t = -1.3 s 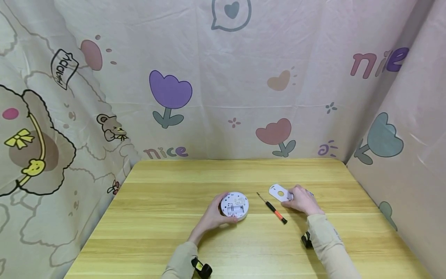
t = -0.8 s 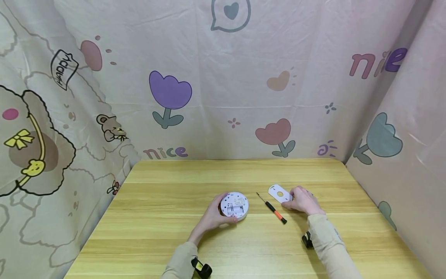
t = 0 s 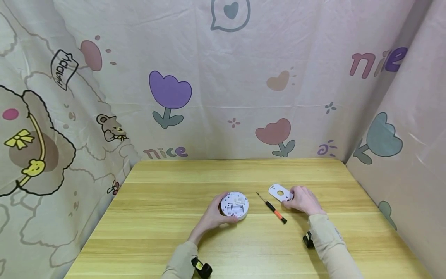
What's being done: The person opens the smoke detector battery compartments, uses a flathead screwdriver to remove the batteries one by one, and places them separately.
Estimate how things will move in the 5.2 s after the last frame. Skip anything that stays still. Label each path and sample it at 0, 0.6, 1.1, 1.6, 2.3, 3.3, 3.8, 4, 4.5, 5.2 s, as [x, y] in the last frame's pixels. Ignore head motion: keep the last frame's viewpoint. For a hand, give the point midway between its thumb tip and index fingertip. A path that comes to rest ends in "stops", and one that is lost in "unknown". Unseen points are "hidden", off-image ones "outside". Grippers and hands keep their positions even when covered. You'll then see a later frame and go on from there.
white mounting plate with center hole: [280, 193] [277, 189] [275, 188] [274, 190] [272, 190] [271, 192] [273, 193] [274, 193] [274, 190] [261, 190]
right hand: [284, 203] [279, 195] [277, 193] [274, 195] [273, 195] [274, 196] [275, 199] [275, 199] [276, 195] [263, 197]

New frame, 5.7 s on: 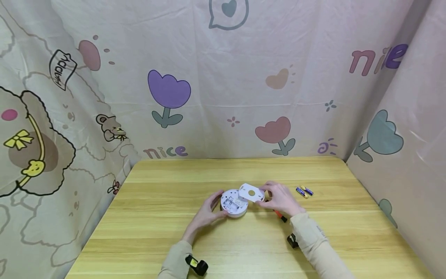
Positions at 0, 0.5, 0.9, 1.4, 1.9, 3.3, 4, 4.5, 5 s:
white mounting plate with center hole: [252, 193] [248, 196] [245, 196] [238, 198] stops
right hand: [254, 199] [251, 201] [248, 202] [242, 201] [238, 202] stops

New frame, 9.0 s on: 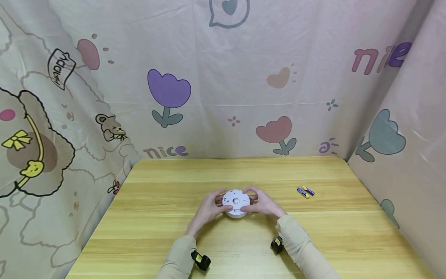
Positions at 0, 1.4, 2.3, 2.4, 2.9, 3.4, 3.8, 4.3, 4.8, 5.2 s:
left hand: [225, 201] [226, 203] [225, 205] [225, 205] [224, 205] [222, 204] [220, 201] [220, 199] [218, 195] [218, 192]
right hand: [237, 205] [238, 204] [239, 205] [239, 207] [240, 207] [242, 205] [242, 202] [242, 197] stops

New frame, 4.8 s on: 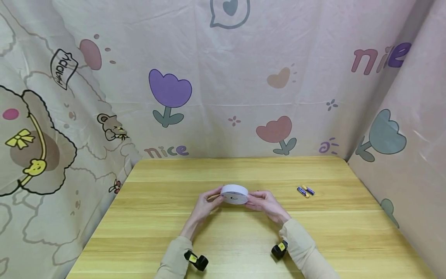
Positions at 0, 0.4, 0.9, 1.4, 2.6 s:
round white smoke detector: [234, 195] [235, 194] [235, 199] [235, 204] hidden
left hand: [218, 194] [218, 192] [220, 199] [222, 204] unknown

